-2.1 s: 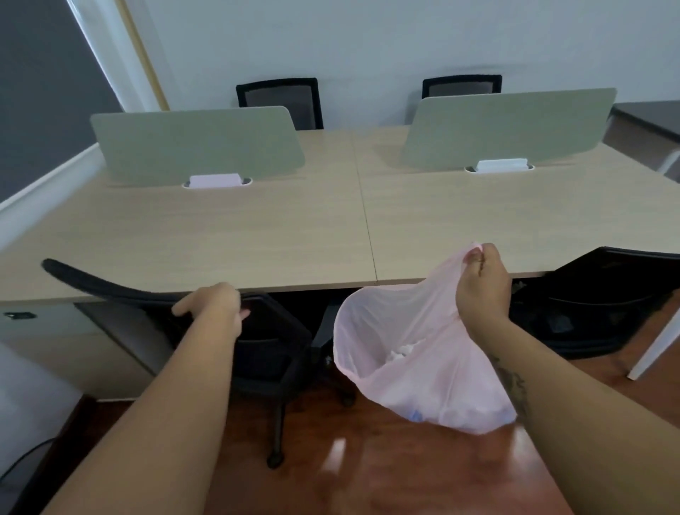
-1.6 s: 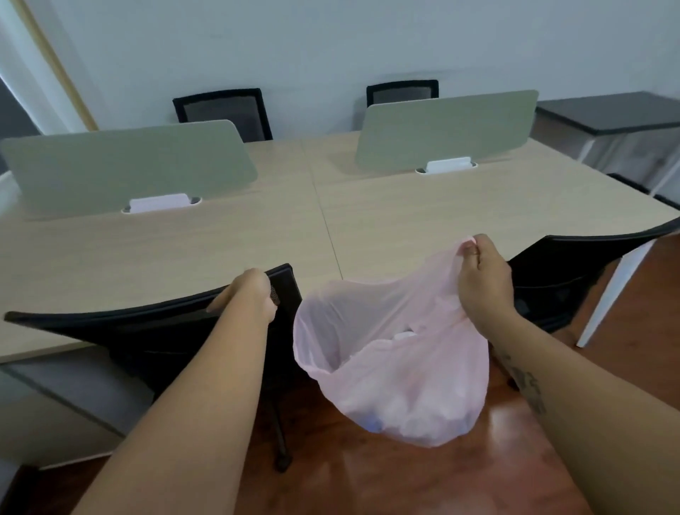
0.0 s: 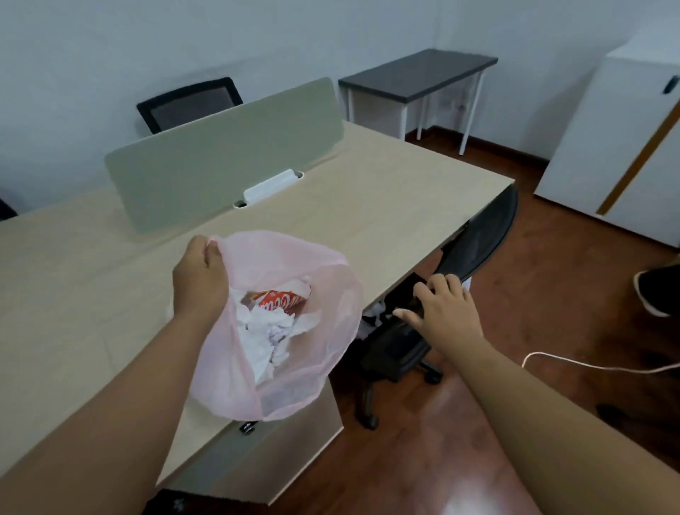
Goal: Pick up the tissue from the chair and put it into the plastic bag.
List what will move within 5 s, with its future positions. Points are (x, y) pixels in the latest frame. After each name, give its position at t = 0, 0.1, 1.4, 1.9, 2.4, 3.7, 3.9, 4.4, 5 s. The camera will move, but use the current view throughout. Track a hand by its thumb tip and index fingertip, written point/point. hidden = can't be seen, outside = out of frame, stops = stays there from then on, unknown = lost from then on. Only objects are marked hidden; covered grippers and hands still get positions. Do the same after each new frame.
pink plastic bag: (271, 324) (266, 326) hidden hidden (323, 257) (303, 240) (307, 239) (307, 234) (346, 244)
large crumpled white tissue: hidden (372, 318) (372, 318) (403, 274) (438, 225) (369, 191) (383, 174) hidden hidden
left hand: (207, 244)/(212, 261) (227, 248)/(230, 264) unknown
right hand: (399, 310)/(422, 297) (425, 311)/(446, 307) (425, 365)/(423, 318) unknown

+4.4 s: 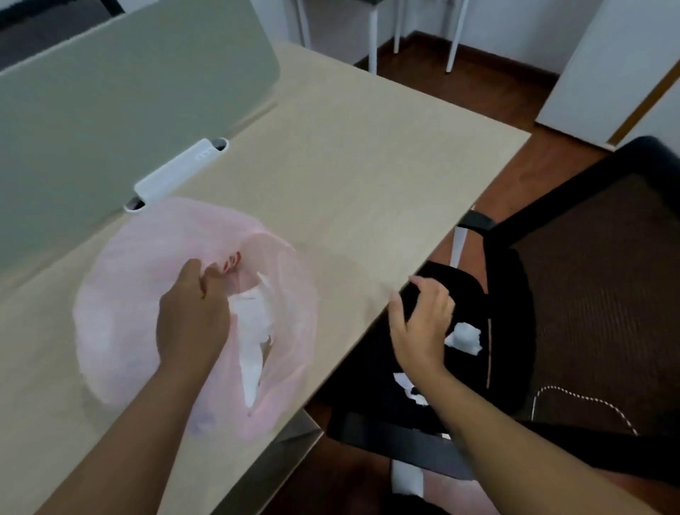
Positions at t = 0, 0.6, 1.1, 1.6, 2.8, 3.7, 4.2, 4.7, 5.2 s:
pink plastic bag: (197, 313) (285, 279) (284, 275) (285, 275) (209, 313) (187, 354) (224, 375) (185, 394) (80, 408)
black mesh office chair: (510, 340) (510, 340) (510, 340) (510, 340) (510, 340) (510, 340) (492, 352) (458, 351) (422, 364)
small crumpled white tissue: (464, 339) (458, 343) (461, 357) (460, 362) (381, 265) hidden hidden hidden hidden
torn white tissue: (409, 389) (409, 389) (409, 389) (419, 379) hidden hidden hidden hidden hidden
left hand: (205, 266)/(217, 280) (302, 271)/(293, 282) (296, 271)/(288, 279) (298, 269)/(289, 278) (217, 243)/(223, 269) (114, 238)/(135, 263) (59, 349)/(85, 340) outside outside
right hand: (392, 297)/(407, 279) (465, 325)/(452, 334) (409, 409)/(415, 354) (440, 401)/(434, 381) (397, 284)/(392, 276) outside (650, 411)/outside (482, 386)/(553, 368) (271, 322)/(286, 244)

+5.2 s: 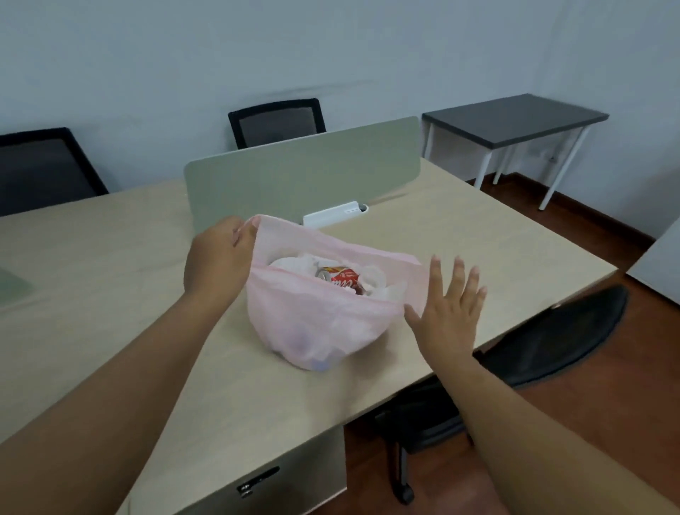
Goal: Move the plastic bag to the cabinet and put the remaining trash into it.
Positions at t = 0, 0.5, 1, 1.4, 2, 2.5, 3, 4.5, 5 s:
pink plastic bag: (324, 297) (274, 234) outside hidden hidden hidden hidden hidden hidden
left hand: (254, 219)/(236, 250) (114, 155)/(132, 159) unknown
right hand: (406, 308)/(439, 261) (358, 163)/(352, 165) outside/(40, 20) unknown

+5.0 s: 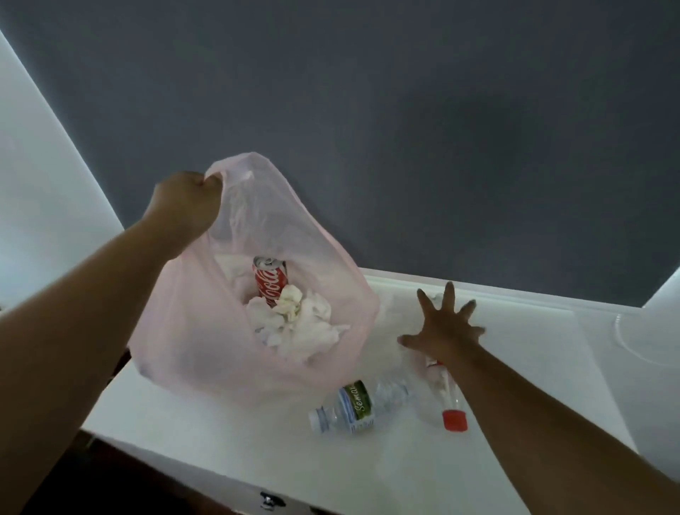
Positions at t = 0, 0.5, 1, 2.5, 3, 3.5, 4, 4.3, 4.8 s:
pink plastic bag: (255, 287) (246, 286) (228, 299) (245, 315) (247, 294) (206, 314) (240, 330) (239, 327) (196, 319)
clear bottle with red cap: (443, 380) (329, 233) (285, 314) (416, 302) stops
water bottle with green label: (359, 406) (359, 406) (359, 406) (334, 297) (215, 298) (253, 318) (317, 350) stops
white tissue scrap: (436, 301) (292, 213) hidden hidden hidden hidden hidden hidden hidden
left hand: (210, 174)/(210, 203) (193, 164)/(199, 196) (154, 164)/(165, 191) (214, 186)/(209, 205) (157, 182)/(149, 209) (25, 222)/(21, 266) (82, 254)/(82, 298) (123, 229)/(126, 269) (84, 217)/(70, 251)
right hand: (401, 334)/(420, 291) (302, 218)/(328, 148) (249, 291)/(237, 252) (321, 334)/(339, 299) (207, 302)/(214, 279) (347, 321)/(354, 277) (365, 304)/(358, 304) (258, 340)/(259, 312) (247, 291)/(252, 221)

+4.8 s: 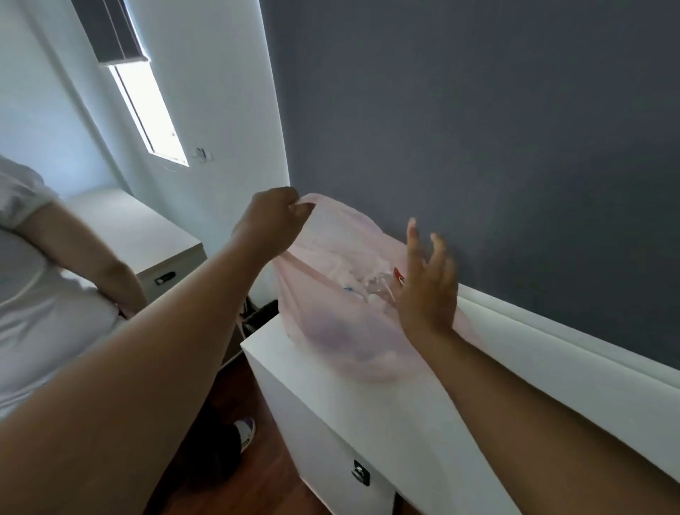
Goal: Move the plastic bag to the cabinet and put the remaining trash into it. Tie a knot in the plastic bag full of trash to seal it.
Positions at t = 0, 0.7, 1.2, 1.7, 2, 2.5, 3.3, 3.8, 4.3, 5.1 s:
pink plastic bag: (351, 292) (545, 350) (675, 317) (640, 313) (639, 283) outside (578, 369) (557, 350) (604, 377) (595, 380)
left hand: (305, 197)/(289, 218) (396, 260)/(395, 260) (498, 181)/(521, 173) (532, 170)/(554, 167) (526, 127)/(504, 154) (626, 110)/(640, 124) (469, 265)/(456, 265) (463, 214)/(486, 222) (550, 239)/(558, 239) (547, 253)/(572, 266)
right hand: (390, 283)/(414, 225) outside outside outside outside outside outside outside outside outside

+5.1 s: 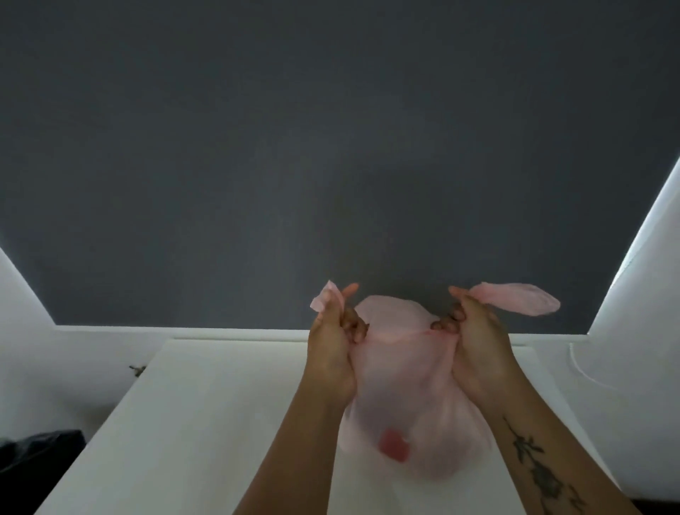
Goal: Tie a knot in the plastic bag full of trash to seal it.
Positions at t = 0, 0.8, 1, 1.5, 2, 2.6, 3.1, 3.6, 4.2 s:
pink plastic bag: (409, 393) (427, 393) (430, 396) (428, 400) (426, 395) (427, 400) stops
left hand: (337, 290)/(360, 293) (369, 301)/(388, 326) (373, 292)/(391, 313) (372, 284)/(386, 303) (342, 277)/(372, 284) (384, 284)/(391, 293) (414, 286)/(423, 287) (416, 290)/(415, 297) (400, 283)/(400, 300)
right hand: (454, 285)/(453, 298) (492, 292)/(478, 321) (485, 291)/(461, 311) (482, 300)/(467, 317) (500, 296)/(485, 293) (488, 292)/(480, 287) (434, 291)/(435, 295) (426, 297)/(433, 283) (450, 297)/(450, 303)

